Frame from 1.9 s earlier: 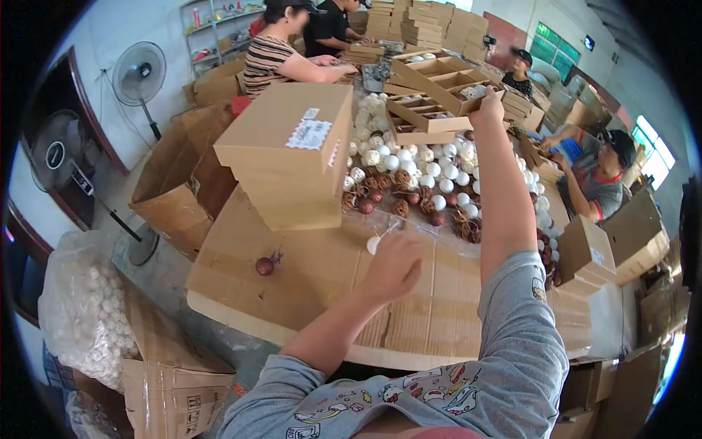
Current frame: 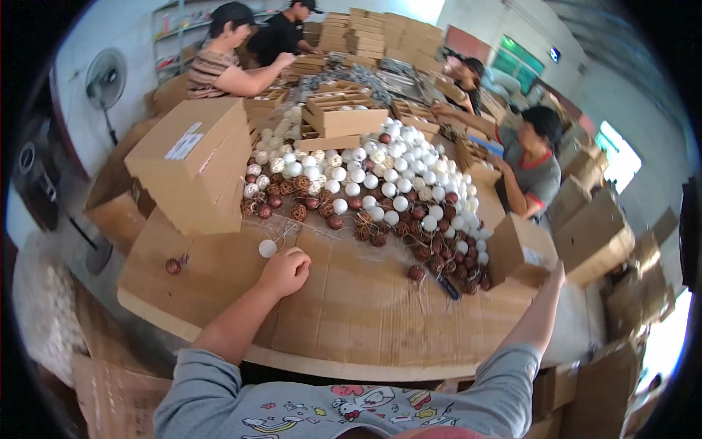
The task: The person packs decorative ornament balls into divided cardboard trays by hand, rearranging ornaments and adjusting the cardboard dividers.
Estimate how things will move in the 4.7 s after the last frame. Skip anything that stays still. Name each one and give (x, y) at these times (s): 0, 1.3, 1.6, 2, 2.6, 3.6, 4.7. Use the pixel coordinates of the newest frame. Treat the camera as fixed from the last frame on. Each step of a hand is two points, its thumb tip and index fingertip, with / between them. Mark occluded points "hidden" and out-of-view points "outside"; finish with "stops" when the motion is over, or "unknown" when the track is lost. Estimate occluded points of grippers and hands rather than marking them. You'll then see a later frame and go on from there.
left hand: (309, 263)/(310, 262) (287, 239)/(293, 239) (294, 244)/(299, 243) (291, 241)/(296, 240) (315, 283)/(325, 262) (314, 241)/(318, 233) (371, 276)/(374, 271)
right hand: (565, 260)/(560, 267) (353, 349)/(349, 337) (361, 310)/(358, 301) (365, 307)/(354, 300) (335, 301)/(354, 284) (398, 284)/(411, 268) (375, 330)/(384, 326)

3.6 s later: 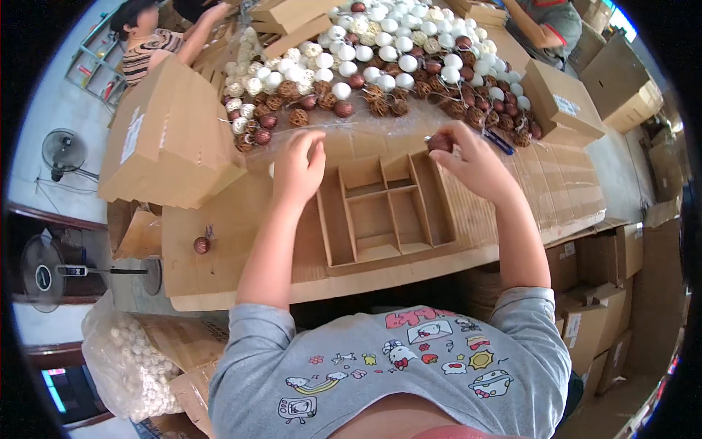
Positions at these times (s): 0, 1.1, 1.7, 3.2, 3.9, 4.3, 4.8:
divided cardboard tray: (385, 206) (384, 207) (389, 205) (388, 206) (388, 206) (388, 205) (382, 191)
shiny brown ornament ball: (440, 144) hidden (451, 158) (438, 235) stops
shiny brown ornament ball: (343, 109) (343, 109) (343, 109) hidden (329, 226) (340, 181) (340, 172)
left hand: (321, 143)/(321, 133) (401, 155)/(403, 149) (403, 153)/(406, 149) (350, 108)/(346, 92) (327, 221)/(320, 215) (342, 185)/(335, 168) (355, 153)/(352, 136)
right hand: (436, 155)/(444, 131) (429, 215)/(438, 207) (443, 171)/(450, 149) (458, 127)/(457, 128) (445, 133)/(445, 132) (426, 152)/(424, 145) (422, 153)/(422, 148)

